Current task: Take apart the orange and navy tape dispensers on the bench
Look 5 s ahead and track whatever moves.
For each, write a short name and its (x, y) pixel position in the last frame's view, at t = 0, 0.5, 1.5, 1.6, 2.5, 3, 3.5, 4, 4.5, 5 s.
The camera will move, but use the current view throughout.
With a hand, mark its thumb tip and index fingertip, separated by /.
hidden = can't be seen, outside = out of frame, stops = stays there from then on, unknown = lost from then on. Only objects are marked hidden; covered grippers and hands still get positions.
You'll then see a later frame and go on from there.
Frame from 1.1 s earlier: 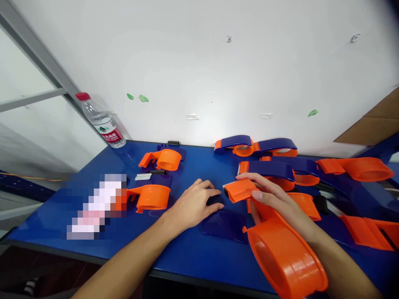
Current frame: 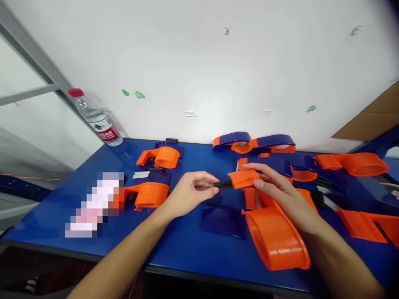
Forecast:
orange tape dispenser body: (269, 220) (278, 230) (274, 229) (273, 229) (277, 224) (283, 218) (284, 212) (273, 219) (277, 237) (275, 241)
black roller: (224, 185) (223, 202) (232, 208) stops
serrated metal blade: hidden (231, 178) (227, 186) (225, 187) (225, 189) (222, 190) (203, 182) (200, 194) (201, 198) (201, 198)
left hand: (221, 193)/(220, 186) (221, 206)/(231, 201) (223, 190)/(230, 190) (218, 180)/(228, 186) (226, 189)/(220, 199) (221, 187)/(218, 199) (199, 177)/(200, 185) (198, 187)/(197, 197) (229, 207)/(234, 189) (234, 257)/(235, 212)
right hand: (251, 179)/(243, 168) (250, 185)/(240, 173) (244, 190)/(234, 177) (242, 191)/(232, 178) (244, 189)/(240, 183) (256, 179)/(251, 175) (260, 178)/(252, 168) (249, 189)/(241, 178) (243, 213)/(232, 200) (267, 188)/(242, 197)

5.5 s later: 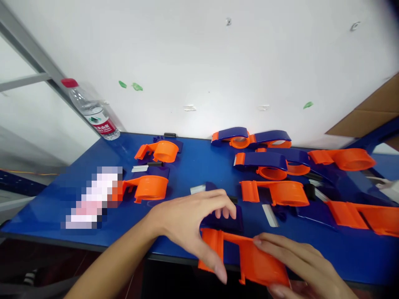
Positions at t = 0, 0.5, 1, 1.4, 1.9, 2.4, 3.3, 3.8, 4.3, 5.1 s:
orange tape dispenser body: (249, 256) (237, 240) (225, 221) (216, 202) (217, 186) (218, 176) (215, 167) stops
navy dispenser cover: (223, 221) (225, 211) (221, 198) (212, 186) (204, 189) hidden hidden hidden hidden hidden
black roller: (233, 200) (225, 190) (221, 184) (217, 174) (218, 164) (214, 157) (213, 150) stops
small navy side cap: (211, 187) (207, 181) (204, 176) hidden hidden hidden hidden hidden hidden hidden
left hand: (229, 288)/(234, 224) (226, 248)/(236, 193) (210, 219)/(228, 190) (203, 199)/(220, 178) (205, 195)/(222, 168) (218, 187)/(222, 161) (210, 176)/(217, 158) (208, 177)/(214, 156) stops
right hand: (270, 282)/(256, 246) (248, 269)/(244, 224) (242, 229)/(232, 204) (233, 210)/(224, 185) (228, 193)/(224, 170) (260, 193)/(252, 175) (264, 159)/(263, 148) (236, 136)/(236, 127) (236, 137)/(236, 131) (237, 140)/(237, 134)

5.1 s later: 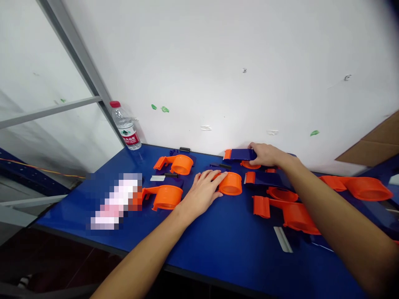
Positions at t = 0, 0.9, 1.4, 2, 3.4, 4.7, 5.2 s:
orange tape dispenser body: (248, 164) (278, 211) (269, 226) (268, 229) (266, 230) (268, 234) (270, 235)
navy dispenser cover: (243, 154) (278, 189) (267, 205) (251, 204) (253, 205) (254, 210) (263, 204)
small navy side cap: hidden (244, 198) (230, 208) (235, 214) (236, 210) (237, 216) (233, 220)
serrated metal blade: hidden (233, 182) (221, 196) (224, 203) hidden hidden (224, 205)
left hand: (221, 193)/(228, 174) (241, 215)/(231, 166) (243, 216)/(242, 189) (244, 221)/(243, 196) (251, 219)/(248, 199) (250, 227)/(250, 201) (245, 230)/(244, 190)
right hand: (249, 158)/(249, 153) (291, 208)/(279, 184) (271, 218)/(262, 197) (261, 217)/(249, 205) (259, 211)/(253, 205) (264, 216)/(251, 206) (271, 212)/(255, 195)

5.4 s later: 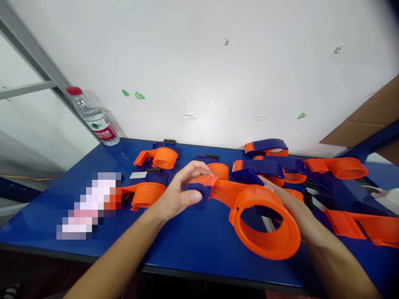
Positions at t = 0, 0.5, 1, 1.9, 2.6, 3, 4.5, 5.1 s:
orange tape dispenser body: (252, 213) (246, 193) (254, 200) (252, 244) (247, 240) (243, 241) (244, 238) (248, 240)
navy dispenser cover: (248, 176) (217, 213) (215, 213) (225, 215) stops
small navy side cap: (197, 194) (202, 186) (207, 196) (218, 193) (223, 194) stops
left hand: (205, 200)/(209, 174) (207, 188)/(206, 162) (214, 199)/(212, 166) (222, 194)/(229, 182) (225, 204)/(230, 183) (222, 206)/(229, 187) (221, 202)/(229, 189) (222, 202)/(228, 190)
right hand: (263, 188)/(245, 174) (224, 224)/(214, 202) (222, 228)/(214, 201) (243, 207)/(230, 183) (243, 199)/(233, 184) (240, 201)/(231, 185) (239, 197)/(230, 184) (241, 196)/(230, 183)

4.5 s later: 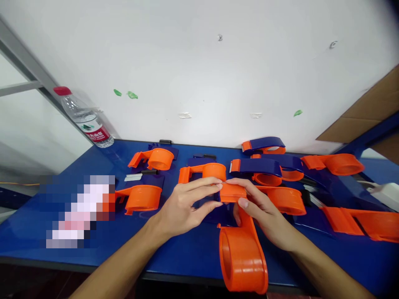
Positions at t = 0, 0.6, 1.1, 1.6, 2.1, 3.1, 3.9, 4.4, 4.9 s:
orange tape dispenser body: (242, 241) (247, 243) (250, 244) (269, 236) (276, 241) (276, 242) (269, 248) (288, 233) (280, 240)
small navy side cap: (217, 197) (218, 196) (218, 196) (213, 190) (205, 193) (201, 190) hidden hidden hidden
black roller: hidden hidden hidden (231, 184) (232, 186) (231, 188) (224, 196) (219, 193) (219, 200)
left hand: (218, 203)/(226, 190) (219, 203)/(225, 191) (221, 205)/(226, 192) (218, 197)/(219, 189) (212, 191)/(206, 193) (206, 186)/(203, 190) (230, 208)/(228, 186) (215, 196)/(218, 190) (215, 202)/(219, 198)
right hand: (237, 197)/(227, 185) (239, 196)/(228, 183) (239, 197)/(229, 184) (254, 186)/(243, 175) (255, 187)/(242, 179) (254, 188)/(240, 180) (244, 195)/(232, 188) (264, 181)/(250, 171) (258, 194)/(243, 182)

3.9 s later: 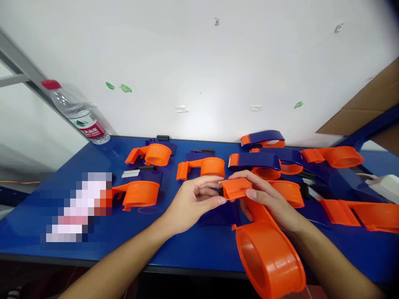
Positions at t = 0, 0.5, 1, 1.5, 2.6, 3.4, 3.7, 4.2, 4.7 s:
orange tape dispenser body: (266, 241) (285, 226) (277, 233) (258, 235) (257, 245) (279, 228) (280, 235) (272, 233) (260, 228)
serrated metal blade: hidden hidden (245, 176) (236, 180) (229, 188) (219, 186) (219, 185) (219, 189) (221, 189)
left hand: (227, 202)/(225, 180) (213, 191)/(215, 185) (213, 196)/(217, 192) (215, 194)/(217, 192) (216, 184)/(209, 204) (208, 182)/(209, 186) (212, 182)/(210, 186) (210, 186)/(210, 187) (211, 187)/(209, 189)
right hand: (241, 189)/(230, 182) (262, 175)/(248, 165) (255, 188)/(241, 176) (244, 199)/(232, 188) (239, 206)/(237, 204) (264, 184)/(260, 189) (262, 193)/(252, 189) (255, 196)/(247, 191) (240, 202)/(232, 188)

